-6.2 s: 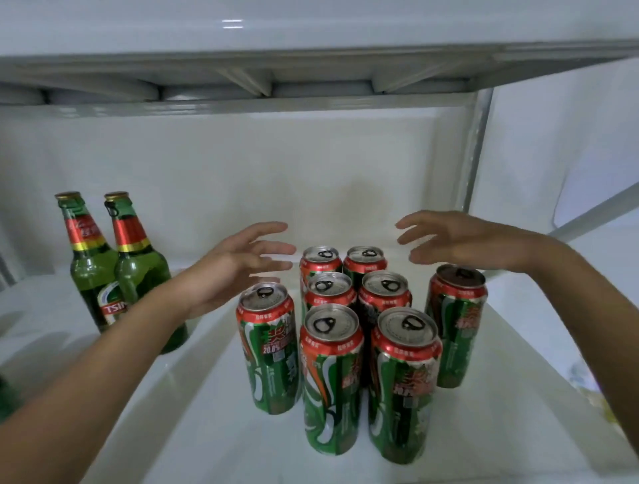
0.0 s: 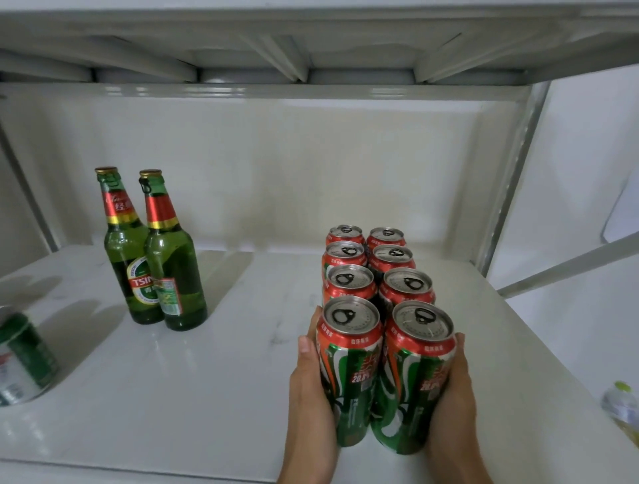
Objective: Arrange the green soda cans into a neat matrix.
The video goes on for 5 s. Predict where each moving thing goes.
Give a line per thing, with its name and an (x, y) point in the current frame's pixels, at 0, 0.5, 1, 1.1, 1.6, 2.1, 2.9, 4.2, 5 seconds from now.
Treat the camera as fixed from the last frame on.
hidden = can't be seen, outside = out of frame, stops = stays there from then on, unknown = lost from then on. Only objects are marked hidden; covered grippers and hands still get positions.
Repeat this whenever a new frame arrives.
green can with red top: (348, 374) (347, 373) (346, 371) (345, 371) (325, 370) (292, 332) stops
green can with red top: (412, 379) (411, 378) (410, 376) (411, 376) (428, 380) (454, 349) stops
green can with red top: (344, 237) (344, 237) (344, 237) (344, 237) (344, 237) (344, 237) (344, 237) (341, 232) (284, 259)
green can with red top: (385, 239) (385, 239) (385, 239) (385, 239) (385, 239) (385, 239) (385, 239) (386, 239) (451, 268)

